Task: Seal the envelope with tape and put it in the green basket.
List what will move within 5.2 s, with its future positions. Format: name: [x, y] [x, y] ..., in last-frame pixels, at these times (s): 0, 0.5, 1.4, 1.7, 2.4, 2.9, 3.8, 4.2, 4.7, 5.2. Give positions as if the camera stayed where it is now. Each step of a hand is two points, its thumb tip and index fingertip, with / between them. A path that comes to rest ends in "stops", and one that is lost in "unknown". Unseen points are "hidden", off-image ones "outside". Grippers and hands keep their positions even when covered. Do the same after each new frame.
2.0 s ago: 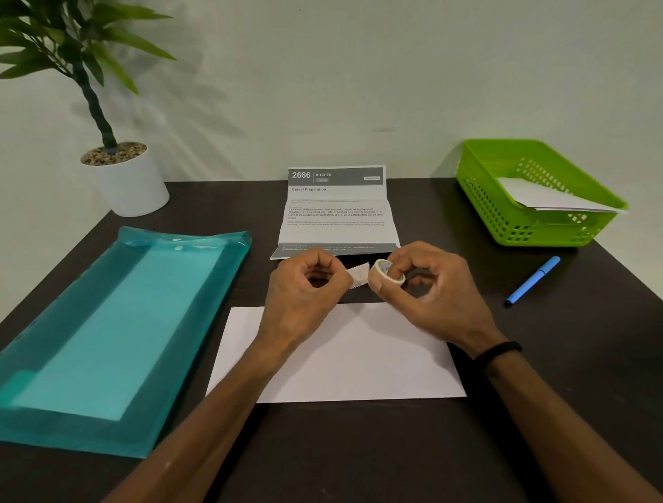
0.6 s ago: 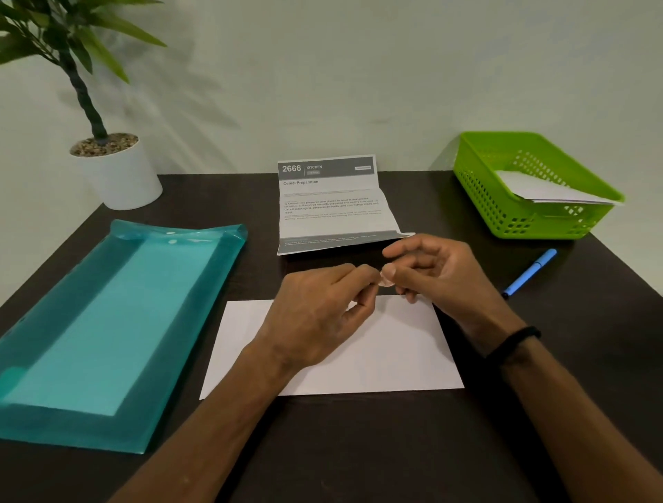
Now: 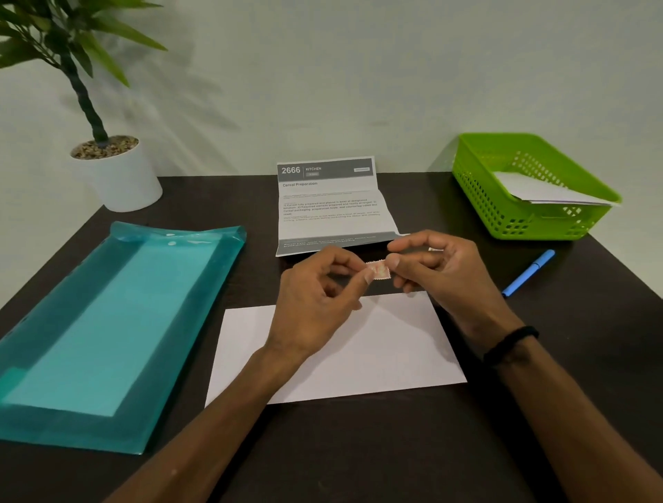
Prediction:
orange stamp-like tape piece: [379, 270] [367, 274] [372, 291] [378, 291] [421, 301] [418, 305] [412, 302] [415, 305] stops
left hand: [369, 272]/[362, 262] [360, 271]/[352, 251] [366, 275]/[360, 255] [366, 276]/[361, 255] [400, 327]/[400, 306] [394, 317]/[413, 286] [393, 312]/[407, 291] [391, 308]/[408, 289] [399, 315]/[420, 291] [392, 312]/[412, 288]
right hand: [392, 259]/[392, 251] [373, 276]/[378, 262] [376, 280]/[384, 271] [387, 286]/[392, 275] [426, 298]/[418, 291] [422, 299]/[418, 298] [415, 299]/[415, 302] [413, 308]/[423, 304] [420, 284]/[435, 296] [415, 303]/[433, 303]

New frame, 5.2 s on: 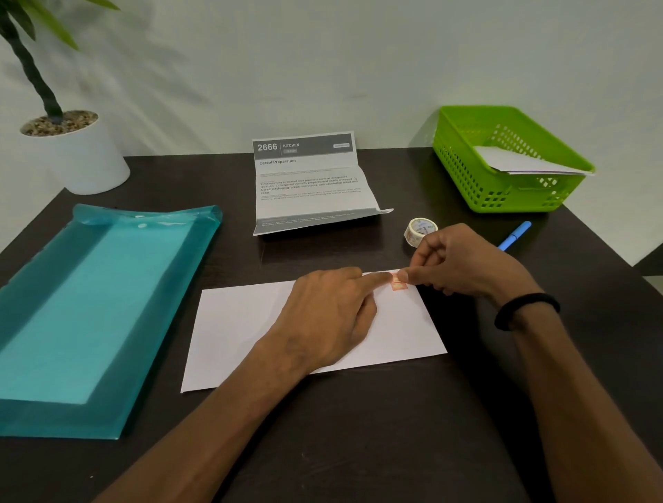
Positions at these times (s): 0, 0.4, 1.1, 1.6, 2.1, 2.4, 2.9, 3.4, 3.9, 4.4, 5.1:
orange stamp-like tape piece: [399, 281] [398, 281] [396, 280] [396, 280] [388, 275] [355, 251] [286, 160] [319, 88] [503, 53] [515, 105] hidden
white envelope: [313, 327] [313, 327] [313, 327] [313, 327] [315, 342] [298, 351] [316, 318] [404, 236] [588, 165] [587, 137] [546, 150]
left hand: [373, 286]/[392, 262] [374, 284]/[390, 256] [374, 287]/[389, 258] [369, 284]/[373, 269] [298, 379]/[272, 283] [280, 335]/[254, 313] [276, 283]/[269, 273] [363, 306]/[351, 267] [534, 268]/[475, 178] [561, 177]/[557, 170] [523, 167]/[507, 166]
right hand: [396, 277]/[414, 276] [395, 263]/[416, 273] [406, 296]/[413, 278] [407, 302]/[412, 280] [402, 285]/[415, 275] [413, 285]/[427, 272] [356, 416]/[350, 383] [451, 332]/[460, 318] [613, 257]/[626, 244] [614, 180]/[606, 181] [585, 176]/[602, 173]

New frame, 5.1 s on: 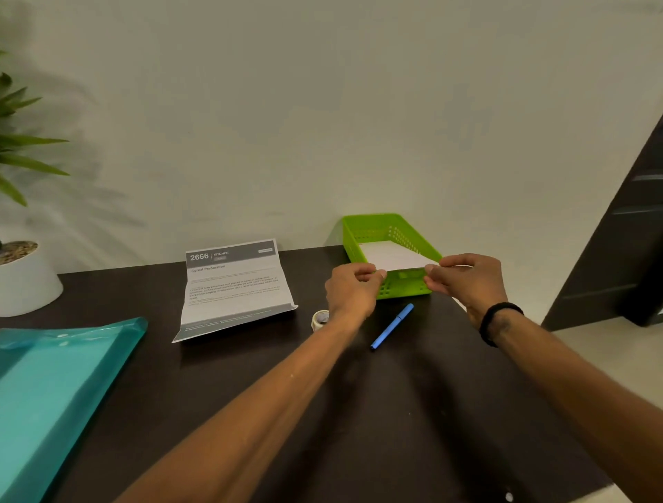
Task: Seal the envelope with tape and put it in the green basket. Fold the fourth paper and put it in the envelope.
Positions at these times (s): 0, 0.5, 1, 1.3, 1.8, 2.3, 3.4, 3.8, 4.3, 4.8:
printed paper with gray bands: [235, 288] [235, 288] [235, 288] [235, 288] [239, 312] [243, 388] [254, 365] [251, 369] [247, 389] [250, 382]
left hand: [383, 268]/[376, 267] [381, 268]/[374, 265] [363, 284]/[362, 276] [267, 323]/[261, 296] [223, 363]/[230, 351] [186, 467]/[198, 442] [175, 327]/[182, 323] [173, 333]/[178, 319] [158, 332]/[179, 333] [200, 340]/[189, 322]
right hand: [426, 271]/[440, 268] [429, 270]/[433, 267] [402, 275]/[400, 274] [318, 301]/[319, 301] [303, 308]/[297, 332] [290, 345]/[300, 325] [282, 308]/[287, 307] [286, 311]/[282, 304] [302, 315]/[284, 315] [263, 335]/[271, 313]

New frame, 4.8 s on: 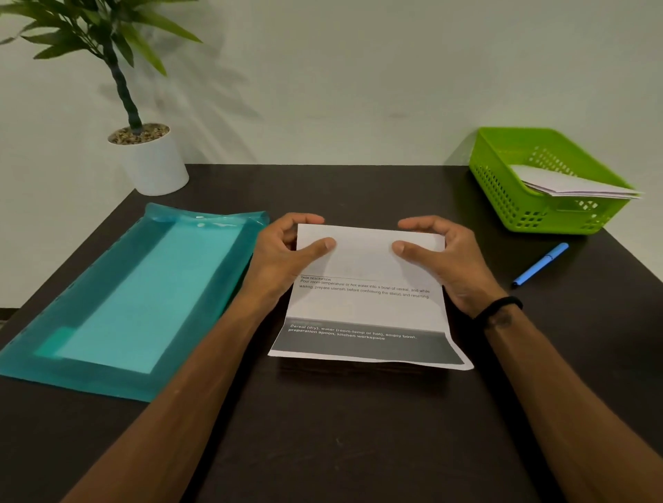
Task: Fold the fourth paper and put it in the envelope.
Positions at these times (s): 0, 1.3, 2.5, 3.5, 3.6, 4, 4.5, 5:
printed paper with gray bands: [368, 294] [361, 314] [357, 265] [375, 263] [374, 265] [372, 265] [366, 302] [346, 332]
left hand: [330, 241]/[317, 221] [324, 243]/[319, 246] [287, 207]/[291, 211] [298, 227]/[313, 222] [292, 226]/[311, 223] [309, 224]/[313, 221] [351, 256]/[340, 262] [365, 266]/[360, 271]
right hand: [396, 247]/[404, 225] [398, 245]/[400, 249] [413, 238]/[415, 227] [434, 235]/[426, 223] [436, 233]/[422, 224] [420, 233]/[423, 227] [397, 254]/[400, 241] [367, 272]/[369, 259]

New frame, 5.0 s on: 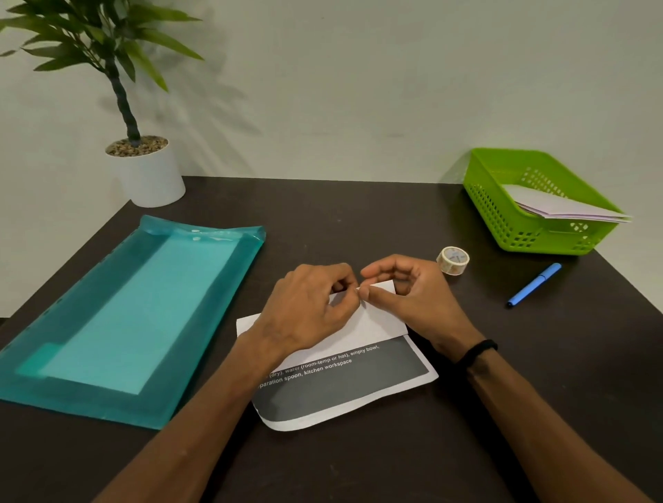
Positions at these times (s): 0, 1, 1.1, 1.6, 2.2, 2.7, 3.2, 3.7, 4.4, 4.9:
printed paper with gray bands: [342, 351] [382, 304] [382, 302] [367, 294] [379, 254] [370, 247] [366, 260] [364, 257] [358, 274] [351, 268]
left hand: [361, 285]/[356, 289] [309, 260]/[304, 268] [305, 257]/[300, 266] [294, 239]/[293, 248] [319, 246]/[324, 253] [301, 244]/[306, 238] [279, 221]/[304, 243] [312, 249]/[312, 224] [353, 278]/[359, 265] [318, 256]/[318, 254]
right hand: [363, 291]/[366, 277] [423, 250]/[429, 243] [425, 250]/[431, 242] [424, 245]/[424, 233] [414, 255]/[419, 239] [425, 255]/[424, 238] [446, 248]/[421, 250] [415, 254]/[413, 243] [365, 276]/[366, 272] [383, 263]/[381, 264]

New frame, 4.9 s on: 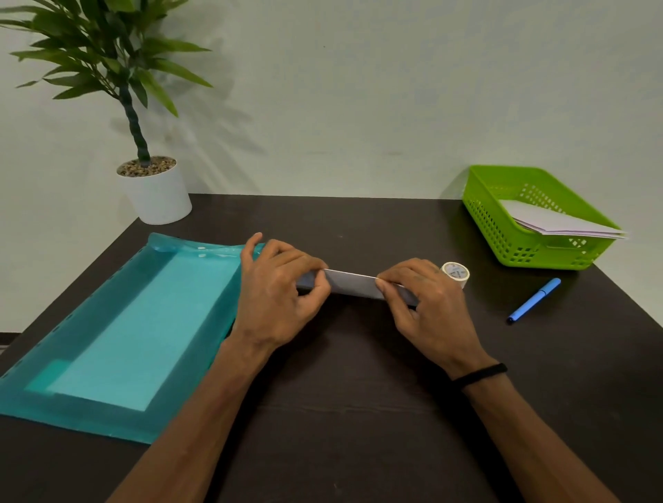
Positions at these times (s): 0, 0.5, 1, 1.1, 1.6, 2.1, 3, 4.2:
printed paper with gray bands: [353, 284] [356, 275] [339, 265] [356, 271] [331, 270] [333, 279] [335, 311] [335, 311]
left hand: [321, 273]/[321, 271] [297, 247]/[300, 242] [274, 236]/[280, 233] [294, 240]/[299, 238] [266, 227]/[268, 225] [264, 235]/[270, 238] [243, 261]/[229, 271] [233, 270]/[183, 229]
right hand: [384, 280]/[383, 280] [401, 276]/[399, 274] [418, 262]/[421, 246] [408, 269]/[411, 244] [403, 269]/[403, 270] [387, 276]/[387, 271] [393, 291]/[397, 280] [231, 254]/[236, 245]

